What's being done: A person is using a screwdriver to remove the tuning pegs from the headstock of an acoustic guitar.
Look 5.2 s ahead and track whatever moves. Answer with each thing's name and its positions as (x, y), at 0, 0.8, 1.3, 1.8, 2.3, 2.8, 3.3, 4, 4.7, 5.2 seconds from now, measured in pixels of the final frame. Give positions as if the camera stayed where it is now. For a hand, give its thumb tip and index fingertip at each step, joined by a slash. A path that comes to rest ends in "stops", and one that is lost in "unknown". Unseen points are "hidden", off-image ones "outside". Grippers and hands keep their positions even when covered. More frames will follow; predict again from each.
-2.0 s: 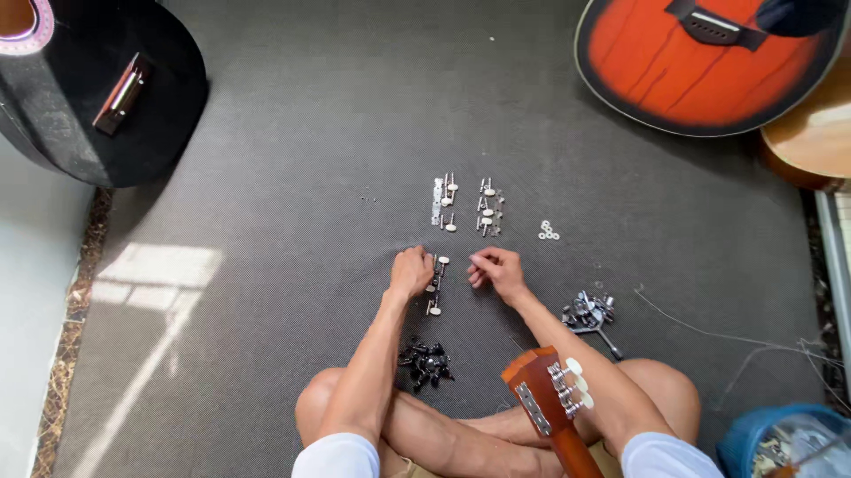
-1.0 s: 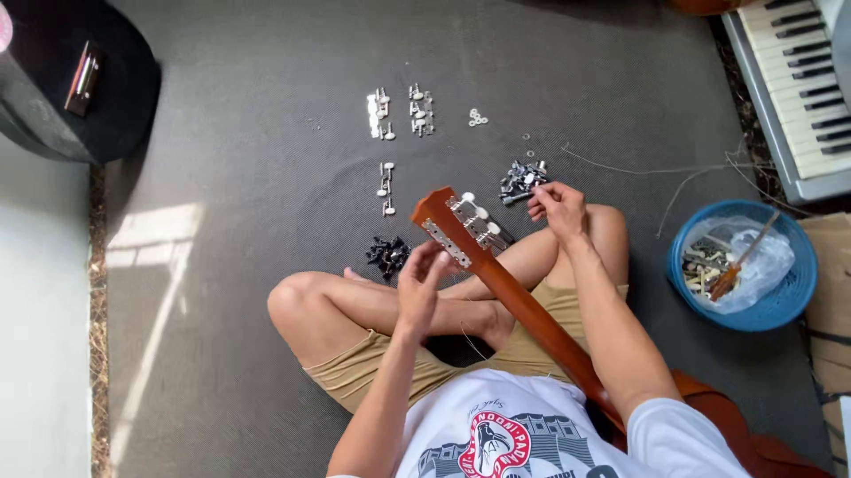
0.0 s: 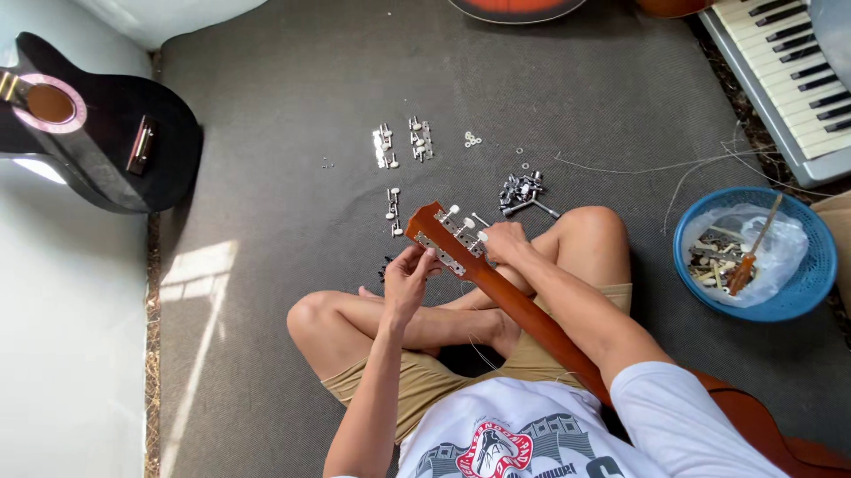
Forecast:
reddish-brown acoustic guitar: (548, 335) (570, 329) (589, 328) (589, 327) (596, 320) (604, 320) (600, 316) (587, 321) stops
small thin screwdriver: (485, 226) (480, 208) (365, 247) (347, 249) (328, 253) (372, 249) (342, 254) (340, 250) (330, 257) (327, 260)
left hand: (430, 249)/(434, 251) (415, 243)/(417, 244) (413, 248)/(403, 228) (408, 245)/(397, 229) (407, 244)/(400, 228) (399, 242)/(404, 232) (400, 242)/(403, 228) (403, 250)/(402, 239) stops
right hand: (491, 254)/(494, 246) (511, 209)/(502, 206) (427, 245)/(422, 243) (415, 244)/(409, 246) (401, 245)/(402, 241) (424, 239)/(425, 235) (412, 252)/(419, 238) (409, 241)/(405, 243) (401, 253)/(395, 249) (399, 259)/(394, 251)

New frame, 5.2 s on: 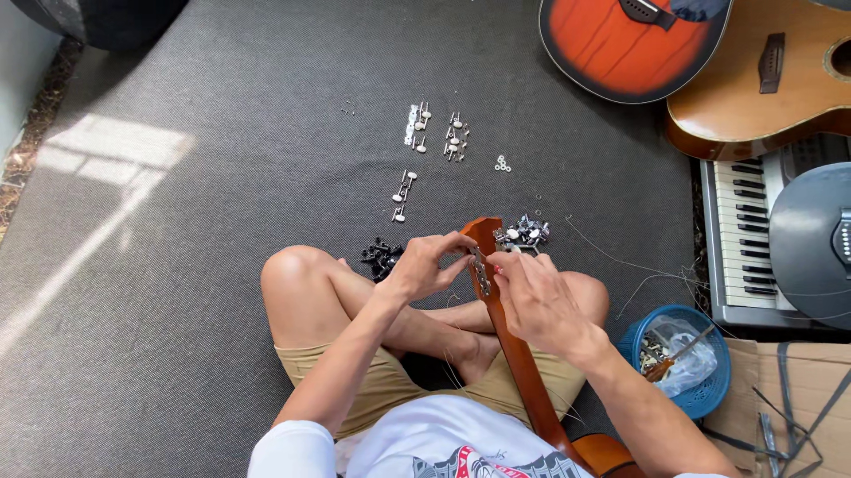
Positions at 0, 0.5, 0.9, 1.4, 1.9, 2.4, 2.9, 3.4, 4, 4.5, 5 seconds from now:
right hand: (497, 276)/(490, 264) (498, 273)/(498, 258) (507, 262)/(507, 259) (508, 263)/(506, 248) (500, 276)/(497, 263) (503, 266)/(504, 263) (500, 275)/(497, 263) (497, 282)/(494, 269) (499, 277)/(501, 263) stops

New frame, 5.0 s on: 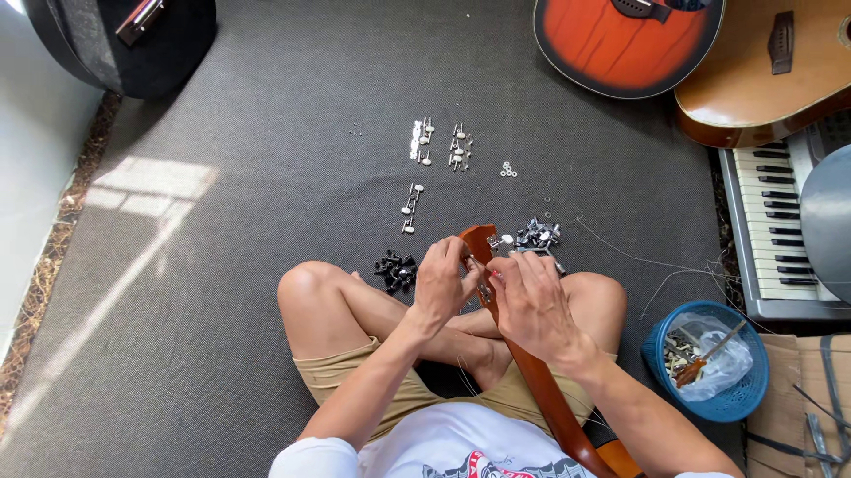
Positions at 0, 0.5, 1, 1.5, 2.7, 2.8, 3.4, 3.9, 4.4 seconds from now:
right hand: (491, 275)/(489, 265) (484, 276)/(492, 258) (493, 275)/(489, 259) (489, 279)/(484, 259) (491, 271)/(496, 249) stops

